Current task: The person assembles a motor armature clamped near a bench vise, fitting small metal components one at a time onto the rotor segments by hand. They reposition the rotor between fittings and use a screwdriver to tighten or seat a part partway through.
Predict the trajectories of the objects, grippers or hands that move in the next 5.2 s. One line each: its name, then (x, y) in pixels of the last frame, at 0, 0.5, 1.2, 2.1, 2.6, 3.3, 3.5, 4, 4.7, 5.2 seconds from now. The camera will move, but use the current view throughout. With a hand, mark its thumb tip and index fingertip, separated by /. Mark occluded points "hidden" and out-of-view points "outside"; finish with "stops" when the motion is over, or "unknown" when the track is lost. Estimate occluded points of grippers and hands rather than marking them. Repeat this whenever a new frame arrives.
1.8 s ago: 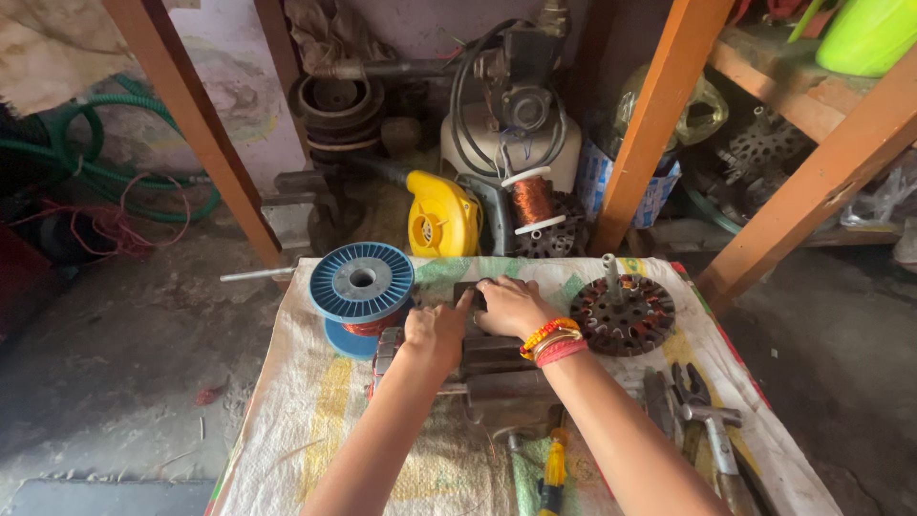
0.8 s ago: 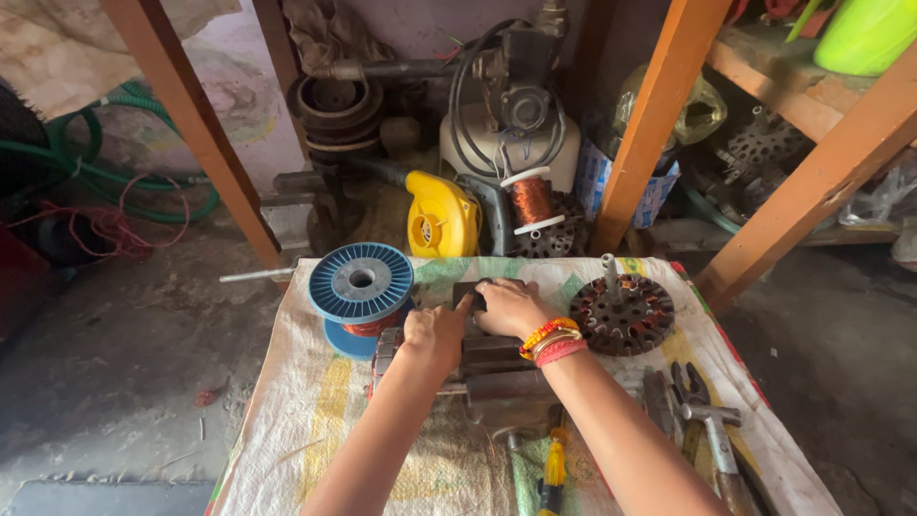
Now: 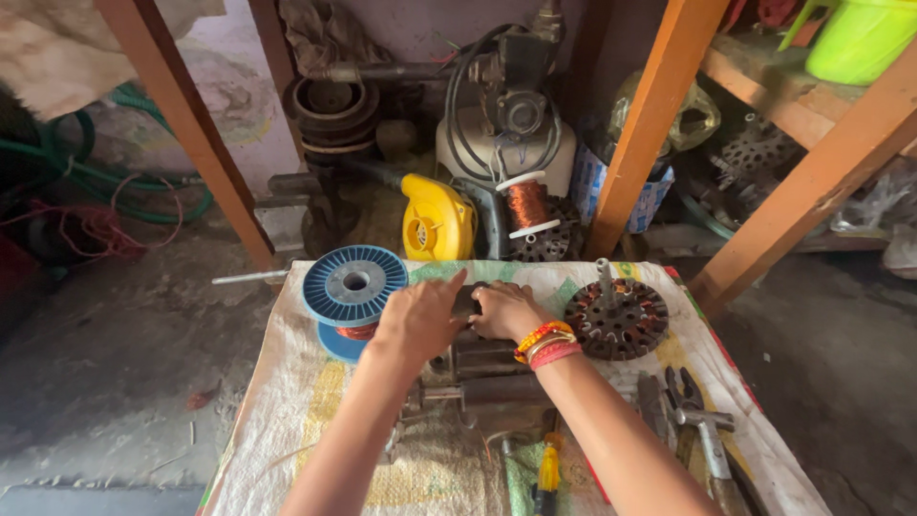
metal bench vise: (497, 373) (500, 372) (499, 363) (511, 360) (516, 363) (489, 334) (489, 334) (507, 357) (521, 354) (527, 348)
segmented motor armature on shaft: (403, 401) (403, 401) (403, 401) (403, 401) (403, 401) (403, 401) (403, 398) (407, 396) (413, 375) (426, 379)
left hand: (460, 326)/(456, 270) (343, 288)/(310, 257) (344, 302)/(325, 289) (387, 312)/(358, 289) (386, 307)/(357, 288) (327, 298)/(272, 278) (379, 317)/(353, 276) (448, 463)/(392, 348) (432, 415)/(411, 325) (450, 418)/(421, 313)
right hand: (472, 322)/(478, 296) (477, 316)/(482, 289) (564, 324)/(521, 324) (565, 355)/(567, 364) (573, 362)/(560, 348) (488, 375)/(486, 340) (450, 410)/(448, 375) (530, 428)/(521, 329) (528, 400)/(532, 327) (542, 384)/(539, 314)

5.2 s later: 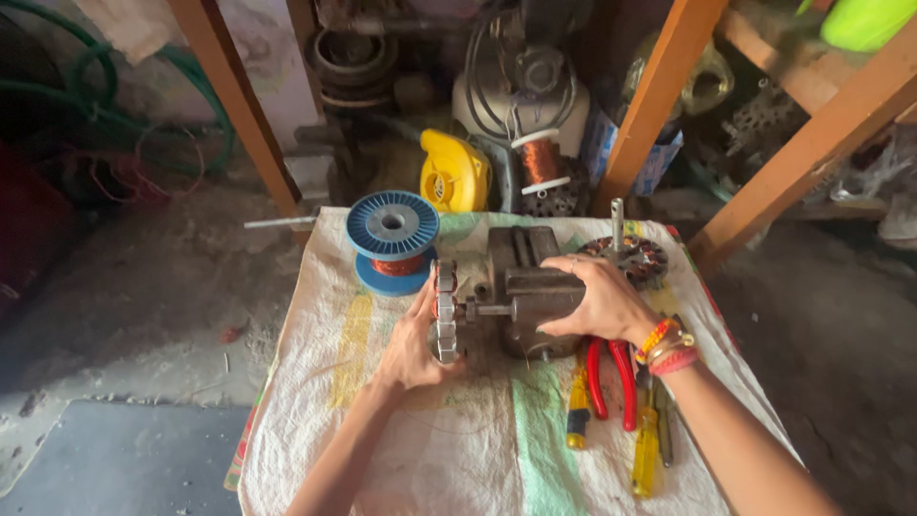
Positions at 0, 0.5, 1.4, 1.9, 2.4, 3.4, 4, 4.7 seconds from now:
metal bench vise: (533, 292) (536, 284) (543, 273) stops
thin copper wire strand: hidden hidden hidden hidden hidden hidden (436, 303) (460, 288)
left hand: (460, 356)/(435, 262) (476, 357)/(435, 259) (484, 374)/(426, 262) (481, 360)/(447, 284) (481, 356)/(449, 282) (457, 336)/(430, 291) (450, 320)/(436, 294) (443, 316)/(440, 294)
right hand: (545, 329)/(545, 267) (557, 322)/(549, 259) (494, 306)/(486, 296) (485, 330)/(479, 317) (477, 330)/(476, 324) (432, 309)/(437, 299) (445, 302)/(442, 289) (476, 289)/(476, 278)

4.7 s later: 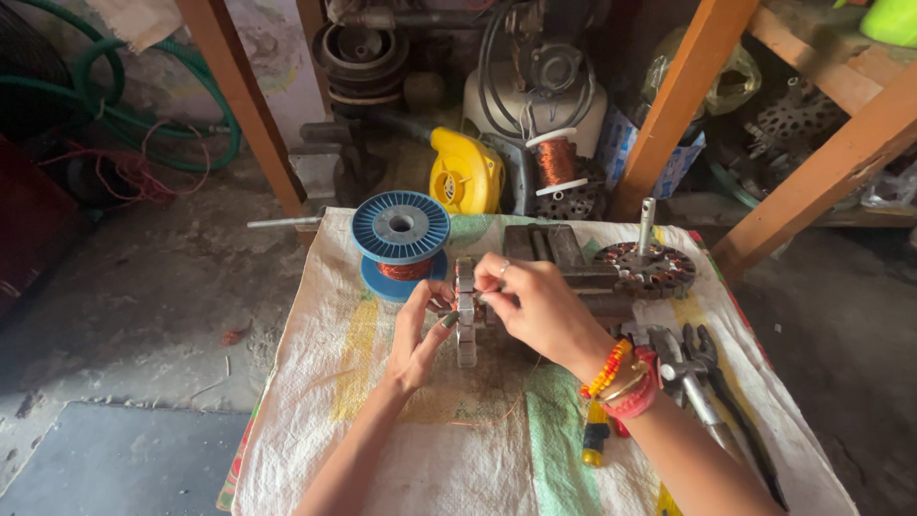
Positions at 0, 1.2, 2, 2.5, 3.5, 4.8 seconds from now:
thin copper wire strand: (470, 294) (466, 295) (466, 294) (469, 296) (463, 321) (461, 292)
left hand: (452, 323)/(449, 299) (451, 309)/(453, 298) (453, 310)/(445, 285) (454, 307)/(452, 282) (449, 322)/(438, 274) (445, 310)/(451, 281)
right hand: (487, 295)/(488, 283) (490, 298)/(483, 290) (489, 308)/(490, 297) (495, 307)/(494, 301) (484, 327)/(485, 318) (472, 285)/(475, 281)

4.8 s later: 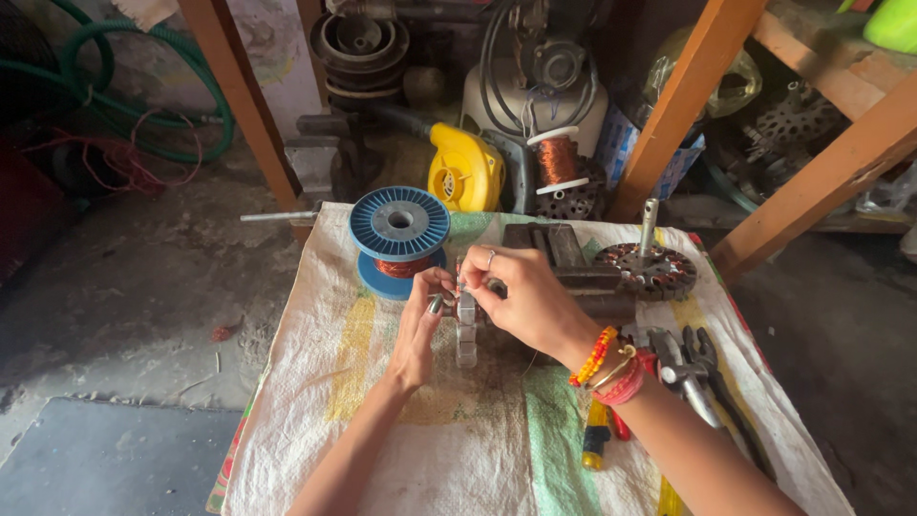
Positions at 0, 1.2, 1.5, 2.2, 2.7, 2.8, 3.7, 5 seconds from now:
thin copper wire strand: (458, 291) (465, 319) hidden hidden hidden hidden (460, 289) (466, 298)
left hand: (443, 309)/(448, 279) (452, 306)/(450, 280) (439, 312)/(444, 279) (461, 341)/(438, 319) (463, 325)/(450, 312) (463, 325)/(450, 316) (434, 302)/(433, 299) (436, 303)/(436, 291)
right hand: (471, 284)/(474, 279) (487, 339)/(491, 333) (468, 331)/(464, 331) (445, 333)/(450, 324) (477, 325)/(474, 321) (492, 324)/(470, 313) (478, 292)/(491, 281) (503, 303)/(499, 284)

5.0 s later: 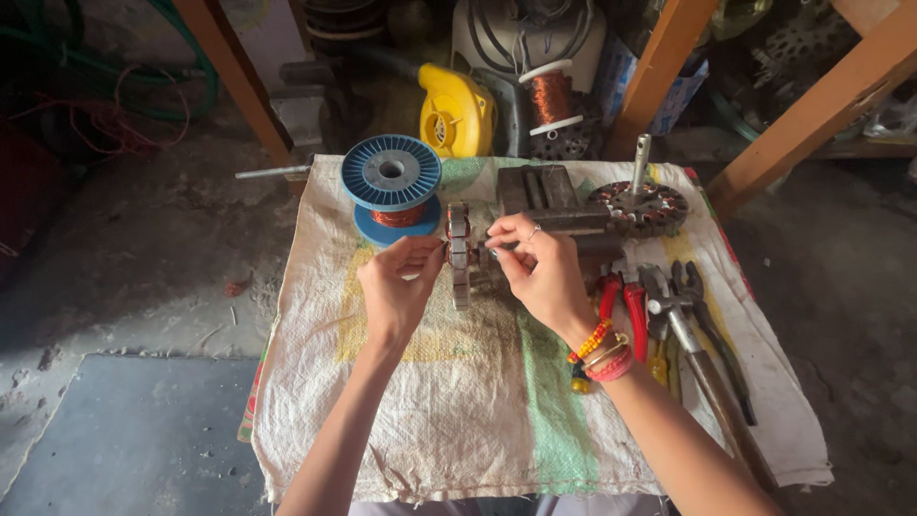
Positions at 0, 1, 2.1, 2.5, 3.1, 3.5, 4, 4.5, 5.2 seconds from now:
thin copper wire strand: (464, 245) (476, 284) (452, 269) (461, 241) (462, 239) (462, 239) (463, 237) (462, 246) (470, 290)
left hand: (435, 251)/(435, 240) (473, 294)/(473, 272) (438, 279)/(436, 274) (438, 264)/(436, 260) (437, 252)/(436, 237) (437, 247)/(440, 231) (439, 243)/(446, 230) (435, 252)/(440, 240) (444, 307)/(445, 273)
right hand: (500, 249)/(495, 231) (489, 292)/(500, 272) (464, 275)/(471, 264) (479, 227)/(491, 217) (481, 234)/(495, 229) (482, 237)/(490, 227) (481, 240)/(491, 228) (484, 254)/(494, 239) (483, 284)/(498, 275)

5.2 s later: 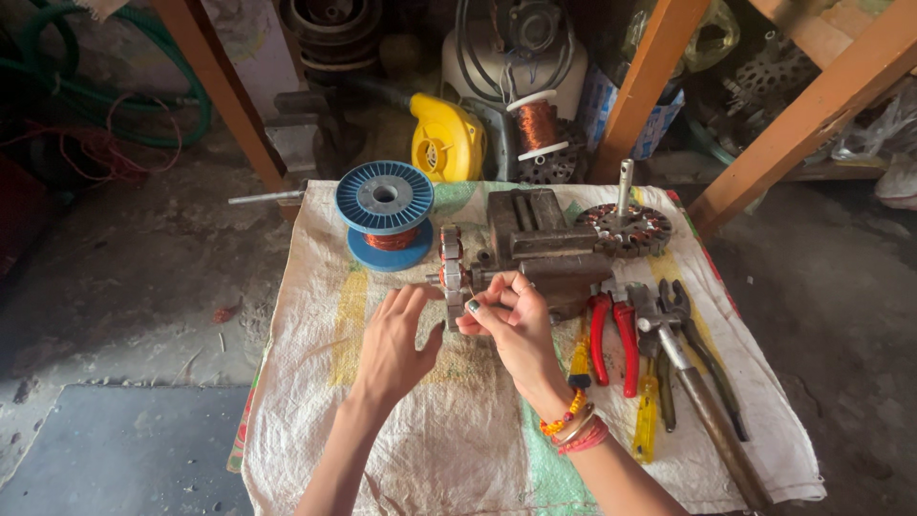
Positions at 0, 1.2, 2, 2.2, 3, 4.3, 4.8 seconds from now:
thin copper wire strand: (463, 311) (458, 302) (424, 283) (422, 276) (444, 235) (450, 258) (455, 261)
left hand: (437, 329)/(438, 294) (454, 345)/(430, 334) (390, 282)/(372, 303) (385, 271)/(370, 290) (447, 220)/(424, 231) (434, 322)/(437, 284) (443, 329)/(440, 274)
right hand: (475, 305)/(490, 295) (469, 307)/(481, 311) (490, 305)/(473, 292) (489, 308)/(467, 289) (445, 248)/(467, 214) (459, 256)/(471, 230) (465, 258)/(465, 242)

